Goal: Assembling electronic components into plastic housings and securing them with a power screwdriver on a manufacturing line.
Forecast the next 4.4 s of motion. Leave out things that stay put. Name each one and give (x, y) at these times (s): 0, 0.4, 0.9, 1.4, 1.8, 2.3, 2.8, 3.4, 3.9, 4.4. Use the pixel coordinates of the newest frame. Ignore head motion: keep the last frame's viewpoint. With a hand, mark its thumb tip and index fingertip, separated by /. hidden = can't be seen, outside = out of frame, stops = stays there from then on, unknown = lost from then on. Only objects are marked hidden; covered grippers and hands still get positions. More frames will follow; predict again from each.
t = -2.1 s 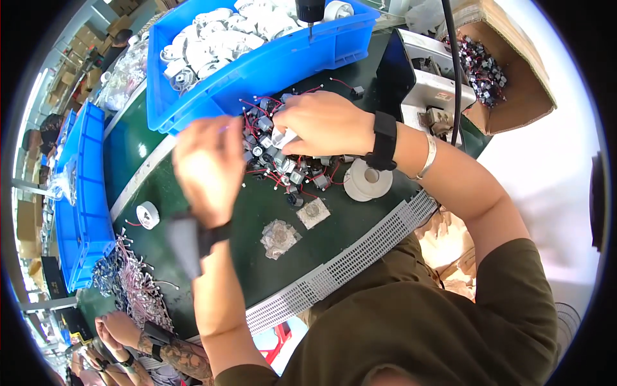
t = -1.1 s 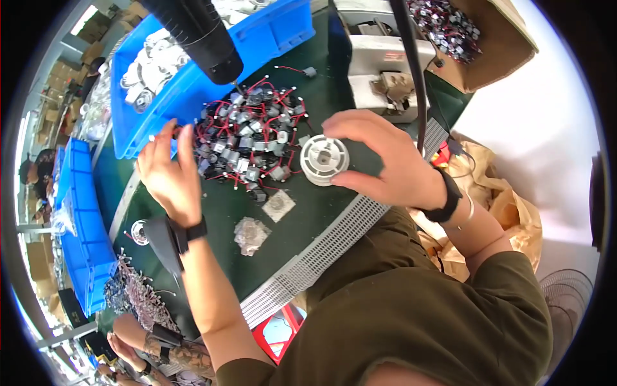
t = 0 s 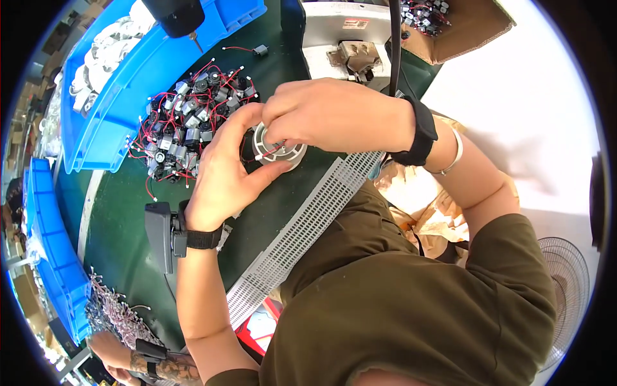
black power screwdriver: (177, 14) (177, 14) outside (395, 37) (388, 44) (335, 51) (295, 63) (279, 76) outside (130, 15)
round white plastic housing: (280, 147) (281, 134) (284, 139) (273, 143) (274, 145) (278, 139) (281, 139) (280, 139) (214, 140) (98, 233)
small motor with red wires: (279, 144) (282, 135) (282, 140) (273, 143) (273, 145) (278, 139) (280, 138) (278, 138) (208, 182) hidden
left hand: (281, 162)/(260, 107) (286, 167)/(255, 107) (293, 161)/(285, 141) (274, 167)/(271, 144) (273, 169)/(272, 144) (287, 162)/(277, 140) (294, 161)/(281, 139) (295, 162)/(282, 139) (237, 158)/(214, 145) (68, 198)/(56, 198)
right hand: (294, 141)/(279, 136) (273, 82)/(236, 72) unknown

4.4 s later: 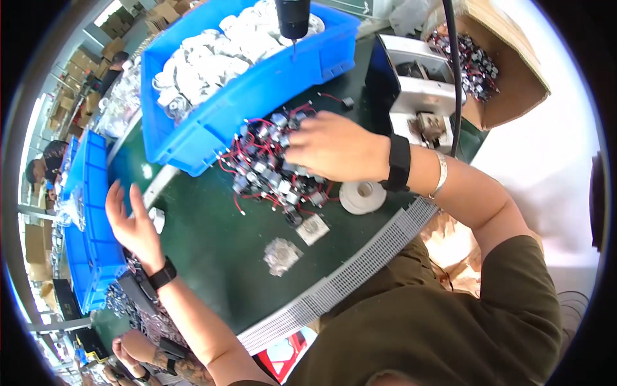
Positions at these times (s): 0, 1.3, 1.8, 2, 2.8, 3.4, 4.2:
black power screwdriver: (293, 16) (293, 16) (293, 16) (293, 16) (390, 68) (435, 108) (442, 116)
small motor with red wires: (287, 141) (376, 156) (363, 192) (359, 184) (356, 189) stops
left hand: (134, 187)/(118, 183) (358, 209)/(359, 166) (364, 212)/(350, 158) (361, 213)/(348, 158) (360, 210)/(369, 198) (348, 211)/(355, 187) (347, 211)/(356, 188)
right hand: (307, 166)/(299, 158) (385, 169)/(379, 144) (373, 196)/(357, 185) (379, 178)/(354, 139) unknown

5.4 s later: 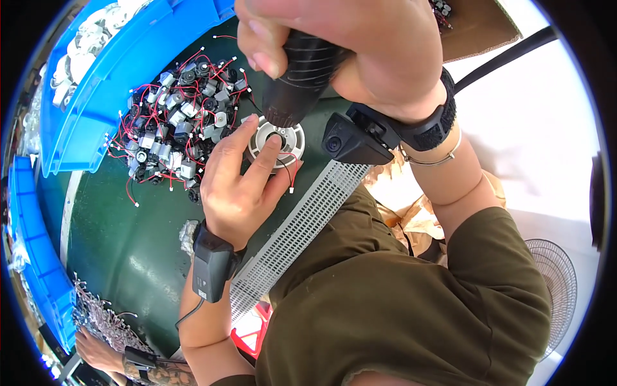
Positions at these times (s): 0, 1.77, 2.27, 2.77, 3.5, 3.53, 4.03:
black power screwdriver: (305, 69) outside stops
round white plastic housing: (277, 141) hidden (83, 254) stops
small motor with red wires: (276, 140) hidden hidden (84, 261) hidden hidden hidden
round white plastic housing: hidden (94, 62) (249, 145) (281, 134) (274, 136) stops
small motor with red wires: hidden (150, 69) (269, 51) (292, 91) (309, 78) (308, 80) (285, 135)
left hand: (285, 165)/(276, 139) (109, 67)/(91, 65) (271, 188)/(221, 104) (297, 150)/(264, 89) (285, 157)/(244, 99) (279, 161)/(241, 107) (282, 164)/(252, 119)
right hand: outside (160, 91)/(151, 66) (273, 74)/(263, 36) (303, 114)/(289, 82) (319, 97)/(314, 56) (317, 101)/(310, 60) (294, 147)/(282, 128)

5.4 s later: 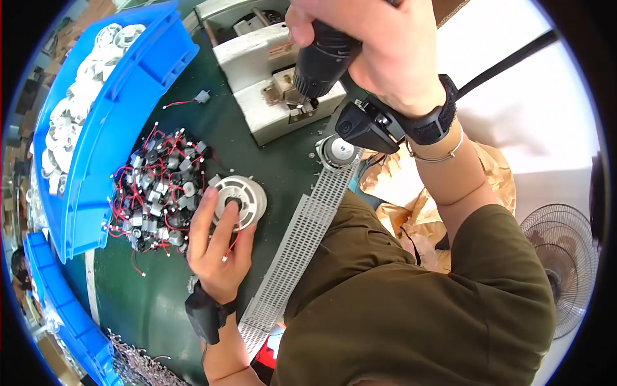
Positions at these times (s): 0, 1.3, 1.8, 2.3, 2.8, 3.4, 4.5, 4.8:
black power screwdriver: (326, 53) (256, 103) (268, 106) (281, 95) (270, 99) (264, 102) (244, 111) (242, 118)
small motor with red wires: (232, 203) (240, 196) (242, 195) (236, 202) stops
left hand: (242, 225)/(232, 207) (257, 213)/(239, 200) (260, 213)/(239, 199) (208, 241)/(187, 204) (229, 204)/(218, 195) (234, 204)/(220, 208) (199, 222)/(191, 210) (245, 238)/(217, 212)
right hand: outside (131, 161)/(89, 103) (156, 187)/(119, 86) (136, 102)/(100, 60) outside/(112, 71) (130, 149)/(118, 91) (108, 170)/(109, 145) (125, 193)/(110, 169)

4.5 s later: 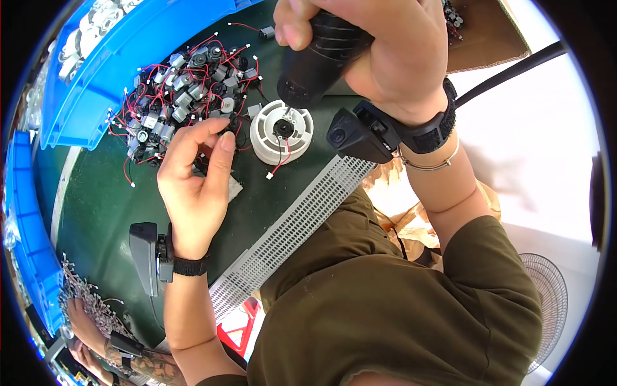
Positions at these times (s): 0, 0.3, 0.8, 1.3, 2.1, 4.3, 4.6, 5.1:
black power screwdriver: (323, 53) (317, 59) (309, 66) outside hidden outside (391, 38) (391, 49)
round white plastic housing: (282, 129) (282, 129) (285, 128) (70, 200) hidden (69, 224) (69, 224) hidden
small motor with red wires: (283, 128) (283, 128) (285, 128) (69, 202) hidden hidden hidden hidden
round white plastic housing: hidden hidden hidden hidden (84, 42) (276, 130) (266, 136) (265, 137)
small motor with red wires: hidden hidden hidden hidden (141, 65) (275, 128) (265, 136) (264, 136)
left hand: (226, 141)/(225, 124) (272, 175)/(261, 132) (292, 162)/(281, 137) (85, 190)/(63, 193) (89, 45)/(86, 26) (278, 153)/(277, 126) (268, 160)/(268, 131) (268, 160)/(268, 132)
right hand: outside (253, 12)/outside (248, 6)/outside unknown

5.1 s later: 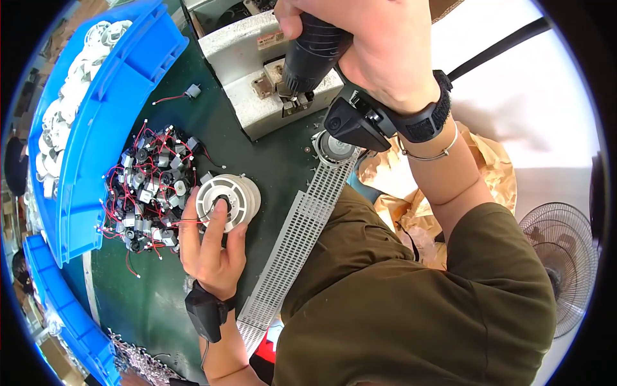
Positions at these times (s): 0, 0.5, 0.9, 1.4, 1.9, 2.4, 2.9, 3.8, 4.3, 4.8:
black power screwdriver: (316, 50) (319, 51) (346, 62) (249, 102) (255, 110) (289, 42) (212, 36) (85, 54) stops
round white plastic housing: (223, 202) (224, 201) (226, 197) (231, 190) (233, 191) (236, 187) (106, 288) hidden hidden (102, 341)
small motor with red wires: (222, 202) (223, 201) (225, 197) (231, 190) (232, 190) (236, 188) (105, 290) hidden hidden (102, 341)
round white plastic housing: hidden hidden hidden hidden hidden hidden hidden hidden (67, 236) (233, 198)
small motor with red wires: hidden hidden hidden hidden hidden hidden hidden (116, 199) (195, 244) (225, 170)
left hand: (236, 219)/(221, 199) (237, 219)/(222, 199) (239, 213)/(224, 199) (248, 208)/(229, 195) (250, 209)/(231, 196) (255, 207)/(232, 194) (113, 282)/(105, 284) (74, 137)/(65, 108) (86, 249)/(39, 217) (254, 208)/(212, 184)
right hand: outside outside (317, 4)/outside (87, 218)/(64, 145) (110, 228)/(76, 172) (128, 198)/(95, 121) (90, 92)/(104, 50) (126, 214)/(108, 198) (216, 256)/(177, 241) (242, 181)/(221, 154)

